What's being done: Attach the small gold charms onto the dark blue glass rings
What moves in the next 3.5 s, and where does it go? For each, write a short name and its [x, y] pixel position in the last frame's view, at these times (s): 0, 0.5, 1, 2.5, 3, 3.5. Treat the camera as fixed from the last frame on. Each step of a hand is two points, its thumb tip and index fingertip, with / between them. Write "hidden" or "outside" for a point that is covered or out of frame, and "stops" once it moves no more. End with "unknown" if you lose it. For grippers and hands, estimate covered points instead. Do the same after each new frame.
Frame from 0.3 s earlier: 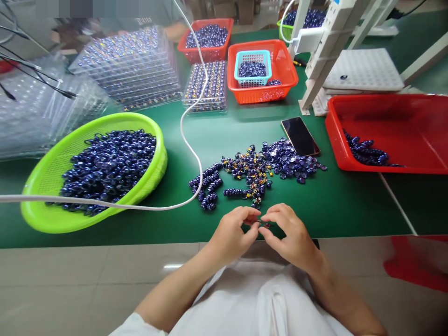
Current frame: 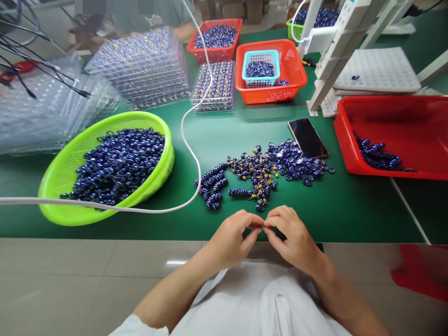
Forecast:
dark blue glass ring: hidden [231, 190] [259, 210] [268, 217] [265, 213] [263, 214]
left hand: [258, 230]/[265, 228] [231, 193]/[234, 188] [260, 214]/[257, 209] [266, 221]/[273, 214] [267, 216]/[269, 209] [265, 214]/[264, 210]
right hand: [270, 228]/[266, 228] [271, 224]/[270, 228] [268, 225]/[267, 226] [271, 216]/[273, 220] [270, 213]/[269, 214] [277, 221]/[275, 220]

